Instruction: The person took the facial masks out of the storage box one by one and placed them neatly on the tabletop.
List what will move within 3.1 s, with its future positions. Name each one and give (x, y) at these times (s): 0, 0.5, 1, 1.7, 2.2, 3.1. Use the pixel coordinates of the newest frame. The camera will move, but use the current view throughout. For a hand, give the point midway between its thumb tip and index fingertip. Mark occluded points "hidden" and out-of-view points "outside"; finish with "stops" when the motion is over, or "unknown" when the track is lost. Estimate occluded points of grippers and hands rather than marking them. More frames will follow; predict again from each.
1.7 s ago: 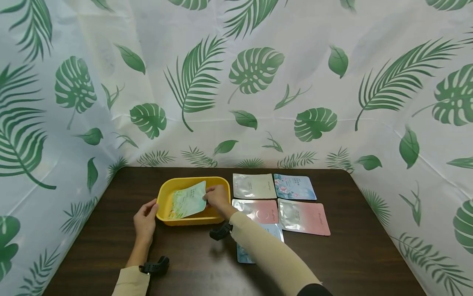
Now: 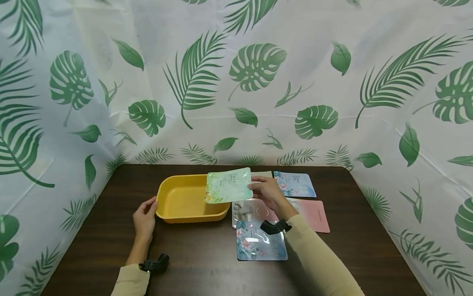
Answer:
light green floral facial mask packet: (228, 186) (243, 189) (256, 194) (279, 210) (298, 224) (311, 243)
right hand: (256, 182) (272, 186) (285, 191) (305, 207) (324, 224) (337, 242)

